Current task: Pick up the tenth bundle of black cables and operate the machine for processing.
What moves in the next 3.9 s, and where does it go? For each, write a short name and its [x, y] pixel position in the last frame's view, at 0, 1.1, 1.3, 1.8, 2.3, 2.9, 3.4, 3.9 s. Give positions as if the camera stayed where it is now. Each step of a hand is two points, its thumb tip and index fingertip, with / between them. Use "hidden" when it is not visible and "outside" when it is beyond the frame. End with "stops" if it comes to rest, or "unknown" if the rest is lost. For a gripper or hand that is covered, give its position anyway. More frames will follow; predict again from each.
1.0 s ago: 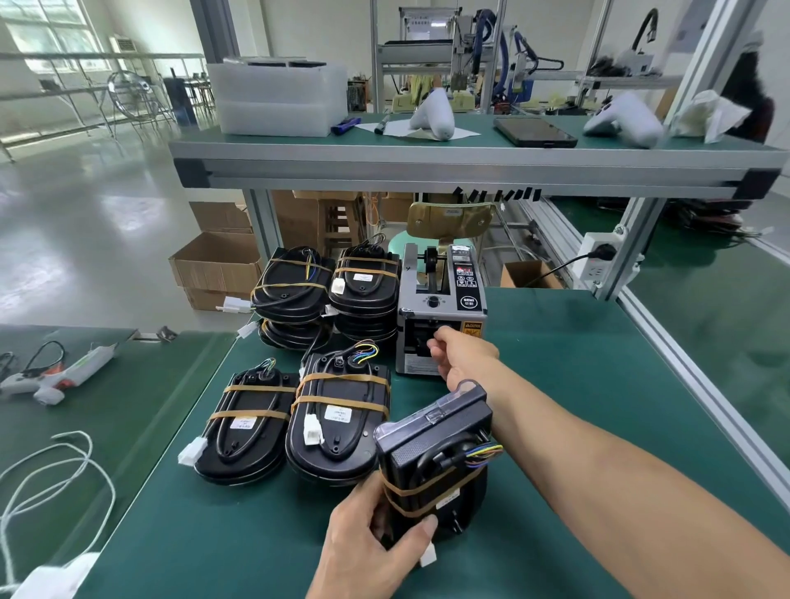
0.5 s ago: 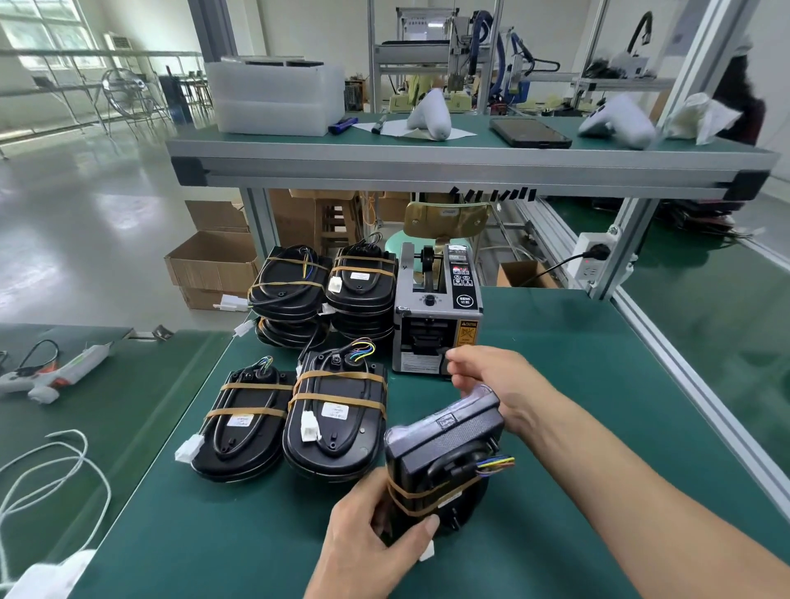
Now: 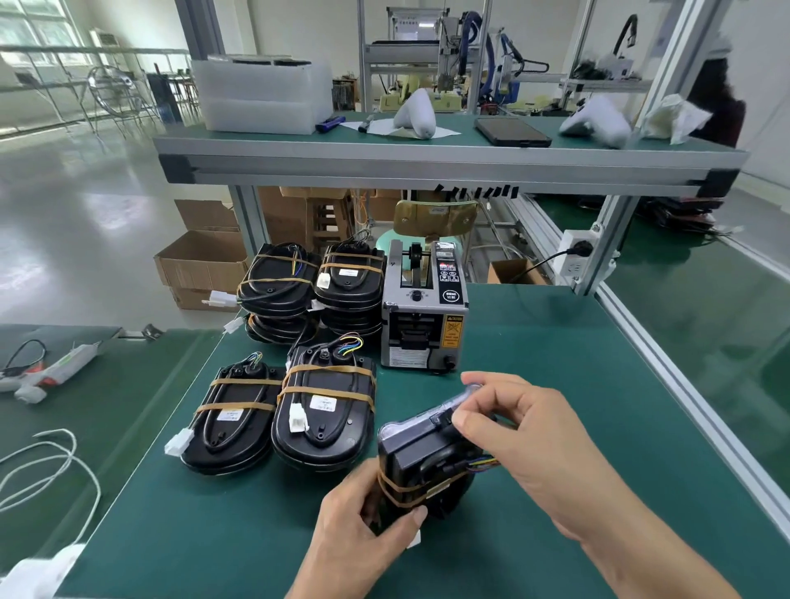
left hand: [419, 515]/[414, 462] [418, 512]/[413, 465] [418, 512]/[413, 464] [418, 513]/[412, 460] [419, 514]/[413, 465] [421, 513]/[413, 456] [421, 513]/[418, 465] [407, 501]/[414, 487]
right hand: [454, 422]/[456, 428] [444, 417]/[445, 415] [439, 415]/[445, 419] [443, 416]/[452, 416] [454, 406]/[462, 398] [464, 403]/[471, 400] [478, 426]/[477, 409] [526, 524]/[520, 483]

